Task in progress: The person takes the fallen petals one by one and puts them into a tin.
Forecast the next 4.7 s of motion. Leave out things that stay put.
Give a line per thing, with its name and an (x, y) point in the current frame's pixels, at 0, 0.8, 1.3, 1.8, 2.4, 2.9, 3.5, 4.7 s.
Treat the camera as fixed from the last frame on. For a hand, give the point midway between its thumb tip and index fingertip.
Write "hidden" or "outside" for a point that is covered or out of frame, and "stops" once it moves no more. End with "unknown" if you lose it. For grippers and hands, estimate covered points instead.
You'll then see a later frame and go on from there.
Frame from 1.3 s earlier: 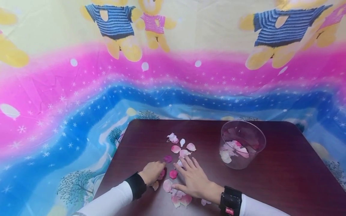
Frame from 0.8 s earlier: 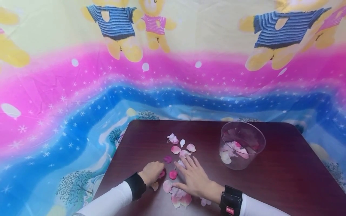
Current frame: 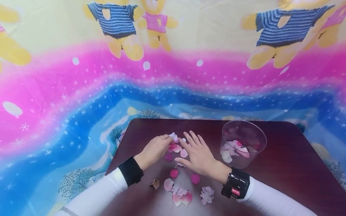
deep pink rose petal: (172, 147) (180, 152) (180, 150) (185, 149) (190, 145) (211, 135) (231, 126) (227, 155)
left hand: (172, 145) (181, 154) (181, 152) (181, 151) (184, 151) (198, 153) (202, 155) (184, 146)
right hand: (177, 149) (181, 154) (183, 153) (189, 151) (194, 146) (215, 135) (236, 128) (214, 136)

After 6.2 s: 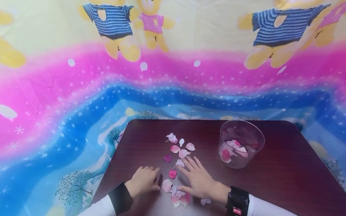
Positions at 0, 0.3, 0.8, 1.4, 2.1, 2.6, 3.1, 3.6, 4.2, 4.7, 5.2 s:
withered brown petal: hidden hidden hidden hidden hidden hidden hidden (182, 154) (191, 152) (206, 139) (222, 131)
left hand: (159, 181) (156, 186) (155, 187) (165, 172) (186, 150) (189, 151) (188, 153) (186, 154) (187, 155) (199, 159) (199, 161)
right hand: (177, 177) (171, 189) (171, 187) (174, 174) (181, 155) (185, 157) (184, 157) (187, 156) (196, 154) (211, 140) (228, 133)

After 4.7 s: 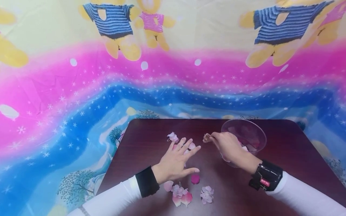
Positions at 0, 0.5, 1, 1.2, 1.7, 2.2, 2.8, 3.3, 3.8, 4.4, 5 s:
withered brown petal: (207, 138) (223, 130) (232, 143) stops
left hand: (200, 159) (200, 160) (199, 161) (199, 161) (189, 149) (180, 146) (176, 150) (175, 158) (170, 162) (170, 166) (170, 154)
right hand: (212, 139) (230, 132) (232, 135) (231, 132) (217, 133) (200, 151) (193, 154) (185, 155) (177, 160) (177, 161) (181, 155)

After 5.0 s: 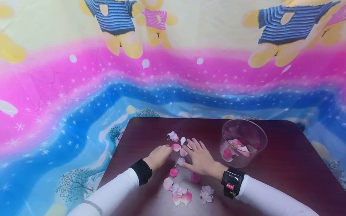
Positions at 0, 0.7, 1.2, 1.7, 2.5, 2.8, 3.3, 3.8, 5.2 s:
small dark purple petal: hidden hidden hidden hidden (189, 150) (192, 150) (203, 143) (224, 128) hidden
left hand: (171, 154) (184, 149) (185, 150) (187, 152) (190, 153) (190, 153) (197, 154) unknown
right hand: (182, 155) (185, 149) (187, 151) (187, 152) (193, 153) (196, 152) (208, 143) (229, 128) (215, 135)

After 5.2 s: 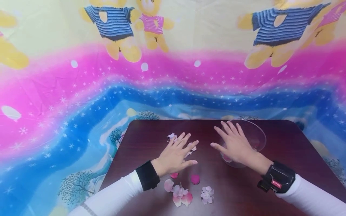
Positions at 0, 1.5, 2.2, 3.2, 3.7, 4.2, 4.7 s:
pale lilac blossom sprig: (172, 137) (172, 137) (175, 138) (175, 135) (185, 136) (188, 147) (187, 146)
left hand: (198, 152) (176, 144) (179, 145) (174, 138) (184, 143) (189, 150) (186, 150)
right hand: (214, 136) (186, 150) (184, 151) (186, 145) (185, 134) (188, 142) (189, 142)

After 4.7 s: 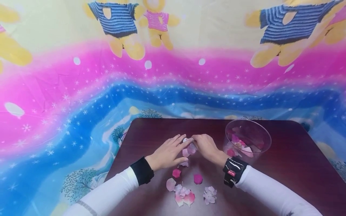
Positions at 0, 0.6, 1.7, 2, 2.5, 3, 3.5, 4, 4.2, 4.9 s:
pale lilac blossom sprig: (191, 146) (192, 147) (218, 129) (227, 128) (233, 131) (235, 141) stops
left hand: (190, 150) (183, 148) (210, 152) unknown
right hand: (192, 142) (192, 142) (221, 122) (230, 120) (236, 131) (231, 131) (224, 127) (206, 135) (199, 140) (193, 148)

